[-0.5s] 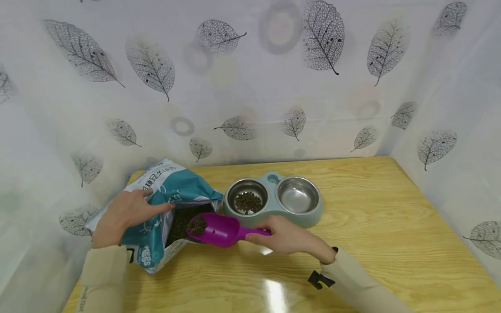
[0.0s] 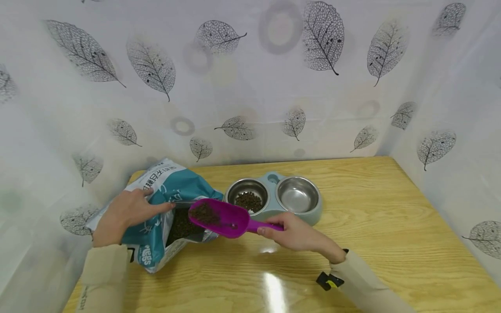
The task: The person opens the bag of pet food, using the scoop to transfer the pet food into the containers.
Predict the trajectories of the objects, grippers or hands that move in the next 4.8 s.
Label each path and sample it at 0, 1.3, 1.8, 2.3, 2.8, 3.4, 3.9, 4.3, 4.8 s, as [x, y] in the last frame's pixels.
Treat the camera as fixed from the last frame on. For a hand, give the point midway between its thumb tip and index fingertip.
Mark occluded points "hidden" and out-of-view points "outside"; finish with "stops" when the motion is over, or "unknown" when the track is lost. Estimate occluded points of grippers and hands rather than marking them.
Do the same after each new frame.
purple plastic scoop: [229, 219] [261, 188] [260, 184] [252, 200] [229, 228] [209, 224] [215, 227] [218, 229] [245, 205]
right hand: [260, 237] [280, 208] [279, 203] [282, 221] [258, 246] [231, 233] [243, 237] [256, 241] [282, 226]

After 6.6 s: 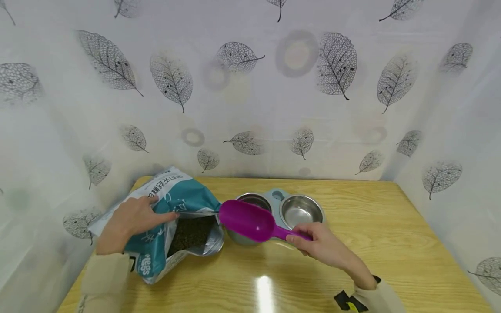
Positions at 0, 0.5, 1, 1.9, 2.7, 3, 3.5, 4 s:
purple plastic scoop: [255, 223] [236, 241] [226, 246] [214, 241] [225, 226] [241, 214] [269, 208] [272, 205]
right hand: [289, 245] [268, 261] [257, 258] [239, 251] [255, 247] [267, 236] [294, 229] [295, 222]

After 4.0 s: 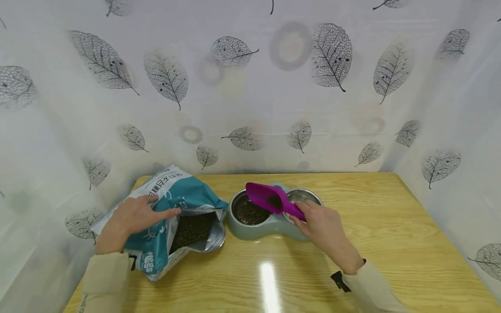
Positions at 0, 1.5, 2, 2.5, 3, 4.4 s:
purple plastic scoop: [271, 199] [234, 239] [221, 244] [212, 236] [218, 238] [225, 223]
right hand: [294, 216] [264, 251] [248, 243] [237, 243] [242, 242] [254, 243]

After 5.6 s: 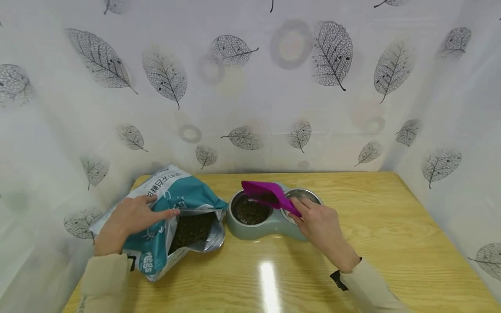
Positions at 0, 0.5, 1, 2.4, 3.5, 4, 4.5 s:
purple plastic scoop: [269, 195] [266, 190] [260, 203] [216, 236] [224, 237] [227, 224] [246, 210]
right hand: [289, 210] [287, 204] [287, 226] [232, 239] [242, 249] [251, 238] [270, 224]

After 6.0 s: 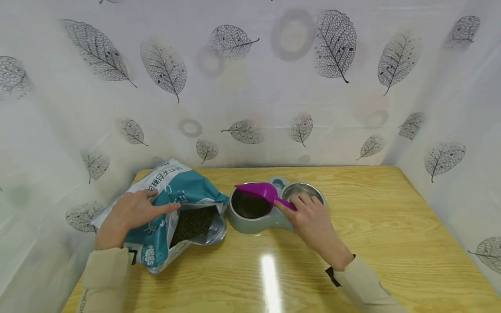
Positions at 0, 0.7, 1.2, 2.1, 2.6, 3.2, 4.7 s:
purple plastic scoop: [264, 193] [263, 193] [238, 231] [212, 236] [213, 230] [212, 228] [270, 196]
right hand: [280, 207] [284, 212] [265, 241] [241, 239] [235, 236] [237, 241] [289, 212]

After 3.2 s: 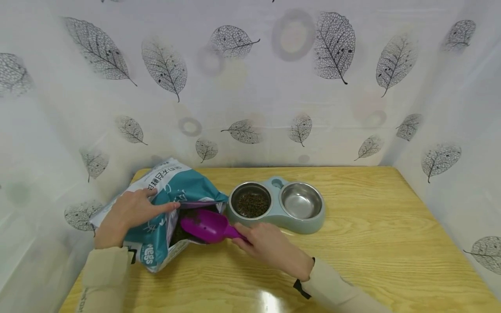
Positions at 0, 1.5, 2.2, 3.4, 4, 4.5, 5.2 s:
purple plastic scoop: [211, 227] [270, 195] [268, 187] [226, 234] [217, 230] [219, 231] [223, 231]
right hand: [236, 240] [288, 211] [289, 206] [251, 238] [231, 224] [241, 236] [245, 240]

